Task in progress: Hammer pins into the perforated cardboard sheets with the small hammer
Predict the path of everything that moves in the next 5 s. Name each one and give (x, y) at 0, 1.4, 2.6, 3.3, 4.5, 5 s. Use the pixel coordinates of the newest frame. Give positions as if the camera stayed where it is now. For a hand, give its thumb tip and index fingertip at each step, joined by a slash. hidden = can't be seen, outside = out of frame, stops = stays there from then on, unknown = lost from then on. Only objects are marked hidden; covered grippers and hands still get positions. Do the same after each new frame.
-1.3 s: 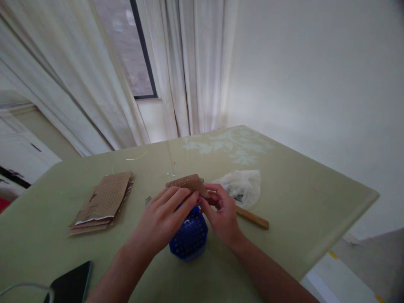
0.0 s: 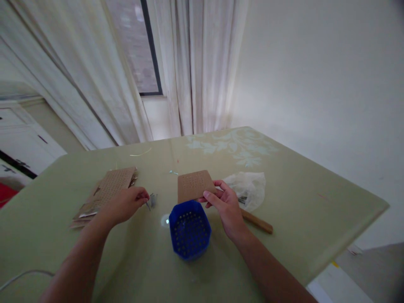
small perforated cardboard piece: (195, 186) (186, 194) (185, 204) stops
small wooden-handled hammer: (247, 215) (247, 215) (247, 215) (247, 215) (247, 215) (231, 204)
thin metal pin: hidden hidden hidden (149, 189) (173, 207) (175, 205)
left hand: (147, 198)/(146, 203) (181, 198)/(186, 189) (149, 199)/(146, 203) (151, 193)/(149, 189) (169, 207)/(171, 206) (173, 208)/(176, 207)
right hand: (203, 190)/(210, 186) (200, 197)/(202, 192) (207, 191)/(211, 188) (209, 195)/(208, 194) (210, 197)/(209, 196) (215, 191)/(212, 192)

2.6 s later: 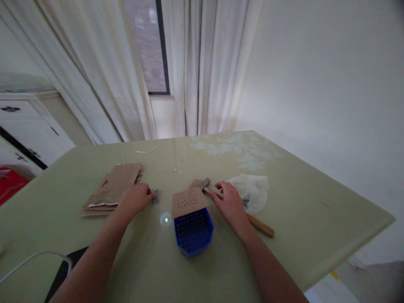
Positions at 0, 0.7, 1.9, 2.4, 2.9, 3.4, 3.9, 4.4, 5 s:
small wooden-handled hammer: (250, 219) (250, 219) (250, 219) (234, 205) (206, 196) (199, 197) (201, 192) (221, 207) (220, 211)
thin metal pin: hidden (154, 185) (178, 203) (180, 201) (184, 201) (184, 201) (184, 202) (184, 202) (179, 200)
left hand: (153, 195)/(150, 199) (157, 189)/(154, 185) (173, 204)/(176, 203) (177, 205)/(180, 204) (180, 204)/(186, 202) (180, 204)/(186, 203) (180, 205)/(186, 203) (179, 204)/(182, 204) (179, 202)/(181, 204)
right hand: (210, 191)/(214, 189) (212, 196)/(210, 195) (213, 197)/(211, 196) (218, 191)/(214, 193) (206, 194)/(210, 204) (202, 194)/(205, 203) (204, 194)/(204, 202) (201, 191)/(211, 193) (197, 191)/(206, 189)

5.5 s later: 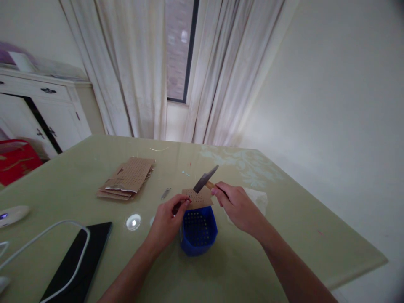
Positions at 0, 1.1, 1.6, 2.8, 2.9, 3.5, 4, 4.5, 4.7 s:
small wooden-handled hammer: (215, 189) (209, 195) (209, 199) (224, 220) (225, 219) (224, 222) (224, 221) (223, 195) (219, 196)
thin metal pin: (189, 200) hidden hidden (183, 214) stops
thin metal pin: hidden hidden hidden (172, 222) (172, 221) (183, 202) (185, 203) (188, 202) (190, 201)
left hand: (189, 202)/(192, 204) (192, 206)/(193, 208) (193, 213)/(196, 201) (169, 218)/(171, 221) (167, 218)/(170, 222) (182, 200)/(180, 202) (186, 202)/(185, 205) (188, 205)/(189, 205) (189, 205)/(192, 204)
right hand: (213, 188)/(216, 201) (207, 193)/(212, 206) (205, 200)/(207, 211) (204, 205)/(211, 205) (204, 207)/(211, 204) (203, 207)/(210, 204) (202, 206)/(211, 204) (220, 193)/(222, 205) (215, 197)/(219, 209)

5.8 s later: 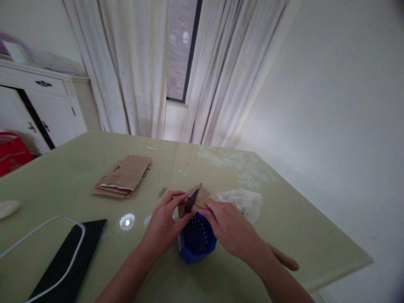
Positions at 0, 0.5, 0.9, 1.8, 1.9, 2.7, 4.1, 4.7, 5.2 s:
small wooden-handled hammer: (206, 208) (218, 195) (223, 216) (220, 219) (220, 219) (221, 218) (207, 197) (208, 203) (208, 202)
thin metal pin: hidden hidden (165, 218) (184, 203) (184, 203) (183, 201) (186, 204) hidden hidden
left hand: (189, 210)/(191, 198) (187, 206)/(188, 192) (160, 214)/(162, 215) (184, 204)/(182, 205) (184, 204)/(183, 204) (183, 203)/(182, 204) (185, 203)/(189, 202) (187, 205)/(191, 206) (190, 209)/(190, 197)
right hand: (203, 207)/(206, 216) (207, 188)/(213, 198) (205, 195)/(209, 202) (197, 208)/(206, 205) (197, 208)/(206, 205) (198, 207)/(207, 204) (206, 198)/(207, 208) (204, 202)/(205, 208) (202, 205)/(203, 212)

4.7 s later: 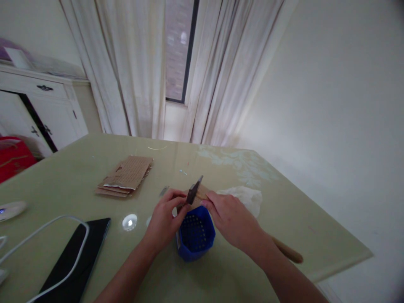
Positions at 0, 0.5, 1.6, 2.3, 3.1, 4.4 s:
small perforated cardboard piece: (195, 201) (193, 200) (185, 204) (190, 203) (193, 201) (196, 201)
small wooden-handled hammer: (208, 200) (208, 199) (215, 210) (215, 211) (215, 204) (213, 193)
thin metal pin: hidden hidden (162, 199) (182, 202) (184, 200) (191, 200)
left hand: (188, 203)/(191, 204) (191, 207)/(191, 195) (163, 198)/(163, 203) (184, 201)/(184, 202) (184, 201)/(185, 201) (190, 202)/(194, 204)
right hand: (204, 200)/(205, 206) (202, 202)/(203, 210) (196, 204)/(204, 204) (195, 205)/(203, 206) (205, 191)/(206, 202) (208, 197)/(209, 205)

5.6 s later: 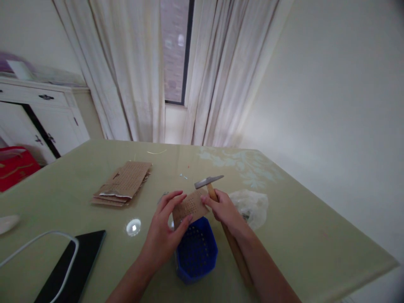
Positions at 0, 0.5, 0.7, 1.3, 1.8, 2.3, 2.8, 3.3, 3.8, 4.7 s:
small wooden-handled hammer: (222, 219) (220, 226) (221, 226) (219, 225) (220, 225) (220, 226) (221, 226) (220, 202) (212, 206) (220, 207)
thin metal pin: hidden hidden (165, 199) (160, 204) (176, 205) (185, 209) (187, 210) (190, 209) hidden hidden
left hand: (188, 211)/(186, 196) (160, 200)/(159, 199) (156, 202)/(157, 203) (153, 208)/(153, 211) (172, 200)/(173, 200) (184, 210)/(186, 211) (185, 210)/(187, 212) (189, 211)/(192, 212) (190, 211)/(193, 214) (194, 216)/(191, 200)
right hand: (200, 196)/(208, 201) (196, 213)/(205, 210) (196, 214)/(206, 210) (195, 215)/(206, 211) (195, 215)/(206, 211) (194, 215)/(205, 212) (194, 214)/(205, 213) (214, 203)/(219, 215) (208, 206)/(211, 217) (204, 193)/(210, 205)

